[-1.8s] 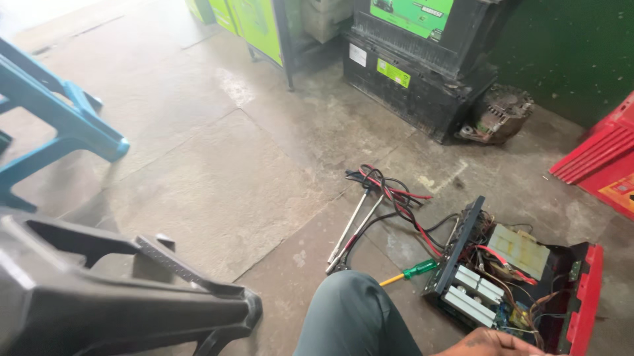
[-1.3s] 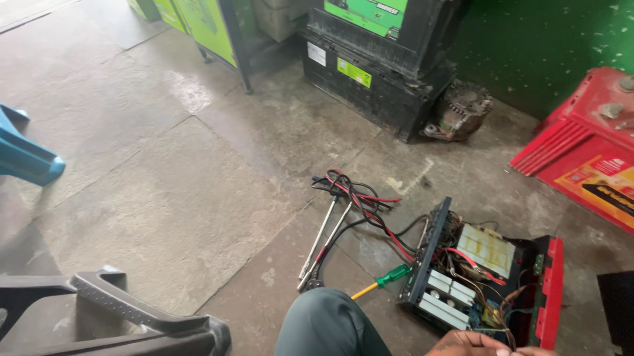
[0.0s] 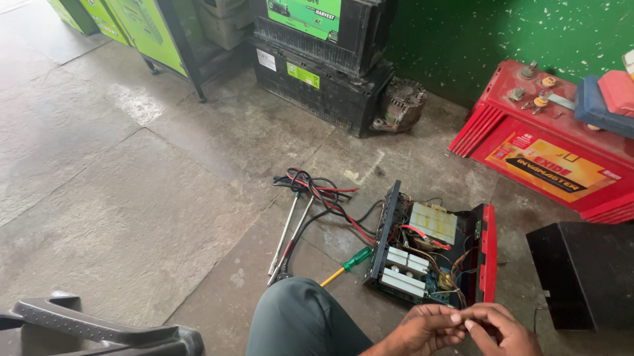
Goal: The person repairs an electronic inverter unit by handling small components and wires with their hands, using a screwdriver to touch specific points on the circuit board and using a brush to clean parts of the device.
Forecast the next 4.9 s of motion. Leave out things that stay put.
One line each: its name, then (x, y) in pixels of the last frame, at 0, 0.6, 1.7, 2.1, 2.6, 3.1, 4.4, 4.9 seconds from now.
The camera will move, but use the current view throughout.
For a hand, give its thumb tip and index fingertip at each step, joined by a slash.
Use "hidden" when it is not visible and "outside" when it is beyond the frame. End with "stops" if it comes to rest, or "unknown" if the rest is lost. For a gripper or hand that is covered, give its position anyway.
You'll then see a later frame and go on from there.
small metal bolt: (463, 322) (464, 317) (471, 320) (464, 314) (442, 307) hidden (446, 272) (436, 269)
small metal nut: hidden (458, 317) (467, 321) (460, 313) (439, 306) (446, 309) hidden hidden
left hand: (455, 315)/(461, 317) (443, 311)/(448, 310) (455, 316)/(465, 323) (447, 309)/(455, 308) (432, 305)/(442, 302) (438, 306)/(450, 306) (419, 290)/(439, 309) (407, 291)/(434, 309)
right hand: (469, 322)/(466, 313) (484, 321)/(476, 310) (477, 326)/(474, 312) (472, 322)/(469, 310) (441, 327)/(437, 309) (578, 355)/(588, 333) (450, 273)/(453, 272) (440, 270)/(442, 268)

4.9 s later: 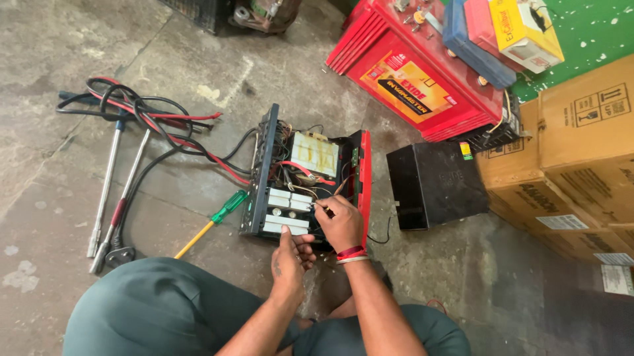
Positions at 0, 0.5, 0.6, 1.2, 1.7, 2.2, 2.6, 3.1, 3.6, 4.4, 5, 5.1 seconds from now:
small metal bolt: (314, 204) (312, 204) (312, 205) (308, 204) (307, 202) (296, 199) hidden hidden hidden hidden hidden hidden
left hand: (283, 230)/(310, 241) (286, 231)/(314, 244) (286, 231)/(314, 244) (289, 230)/(314, 246) (290, 235)/(310, 254) (296, 238)/(314, 261) (298, 239)/(316, 261) (298, 240)/(316, 257) (298, 238)/(319, 254) (303, 235)/(328, 237) (304, 233)/(337, 237) (305, 235)/(337, 238)
right hand: (318, 204)/(319, 202) (318, 205)/(319, 202) (317, 205)/(318, 202) (311, 202)/(315, 202) (309, 200)/(315, 203) (298, 199)/(304, 203) (289, 200)/(295, 202) (285, 201)/(292, 204) (288, 199)/(293, 202) (327, 233)/(328, 227) (328, 271)/(329, 264) (328, 272)/(328, 265)

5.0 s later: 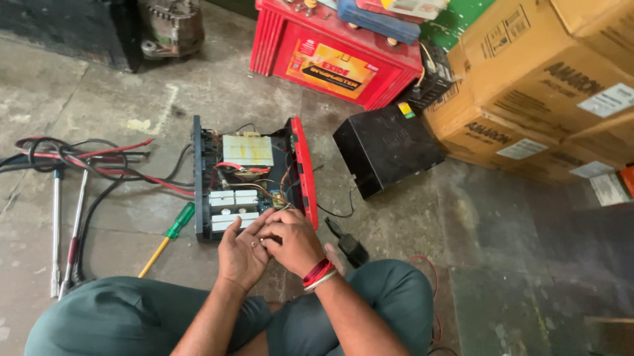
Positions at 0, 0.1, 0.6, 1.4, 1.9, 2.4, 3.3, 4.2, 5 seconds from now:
left hand: (237, 217)/(273, 211) (238, 218)/(273, 212) (236, 217)/(275, 217) (227, 215)/(275, 219) (219, 173)/(206, 183) (216, 182)/(188, 167) (208, 167)/(206, 167) (208, 167)/(207, 171) (205, 175)/(205, 176)
right hand: (265, 242)/(264, 236) (265, 243)/(264, 237) (268, 242)/(264, 237) (258, 250)/(263, 244) (285, 202)/(282, 195) (259, 213)/(254, 211) (248, 228)/(242, 228) (246, 231)/(239, 230) (234, 234)/(224, 195)

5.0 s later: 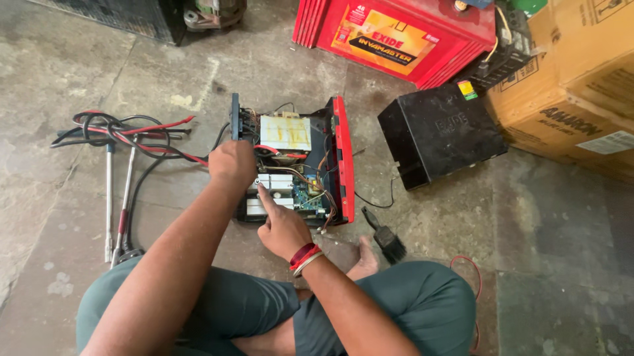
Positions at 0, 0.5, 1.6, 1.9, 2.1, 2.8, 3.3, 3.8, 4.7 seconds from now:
small metal nut: hidden hidden hidden hidden hidden (185, 197) (195, 193) (206, 190) hidden
left hand: (245, 159)/(245, 160) (245, 151)/(246, 155) (241, 155)/(242, 159) (189, 159)/(201, 153) (176, 195)/(181, 175) (179, 192)/(191, 158) (195, 181)/(211, 168) (201, 186)/(211, 160) (212, 178)/(227, 169)
right hand: (268, 226)/(262, 184) (265, 184)/(261, 181) (256, 187)/(258, 182) stops

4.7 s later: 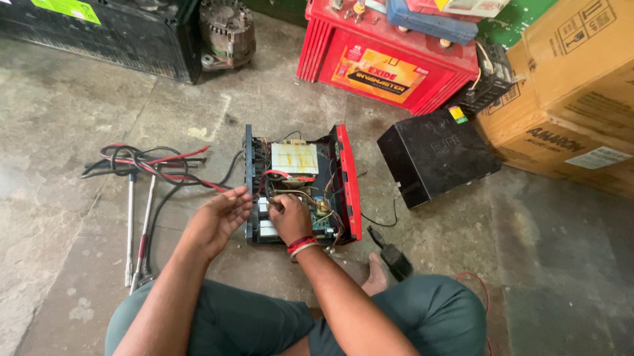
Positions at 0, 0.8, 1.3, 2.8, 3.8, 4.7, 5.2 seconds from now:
left hand: (233, 196)/(245, 188) (264, 166)/(260, 175) (272, 176)/(269, 180) (275, 187)/(267, 186) (281, 194)/(272, 189) (275, 196)/(264, 191) (276, 196)/(263, 192)
right hand: (269, 205)/(272, 202) (275, 203)/(277, 200) (278, 201)/(274, 199) (282, 204)/(279, 204) (276, 199)/(269, 197) (284, 209)/(280, 209) (276, 208)/(279, 205)

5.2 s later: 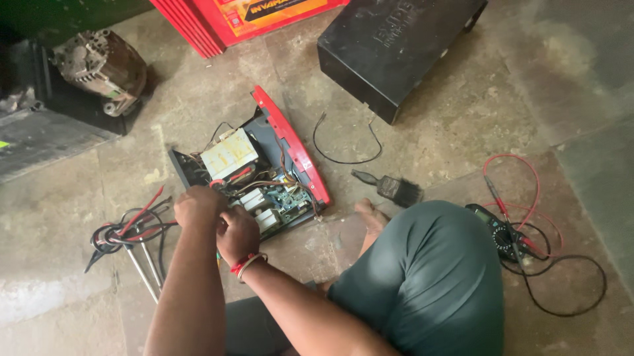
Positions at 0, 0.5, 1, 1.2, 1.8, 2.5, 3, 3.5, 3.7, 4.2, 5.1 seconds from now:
left hand: (221, 206)/(210, 206) (205, 187)/(198, 186) (201, 191)/(198, 192) (203, 190)/(202, 191) (201, 179)/(206, 183) (202, 184)/(205, 187) (202, 189)/(206, 193) (207, 186)/(211, 187) (206, 187)/(211, 186) (200, 186)/(201, 184) (197, 182)/(201, 185)
right hand: (217, 221)/(219, 217) (229, 205)/(235, 201) (219, 208)/(227, 203) (216, 209)/(225, 204) (227, 194)/(233, 192) (238, 189)/(239, 191) (224, 181)/(230, 190) (228, 184)/(232, 184) (223, 191)/(228, 193) (226, 199)/(227, 199) (188, 272)/(192, 271)

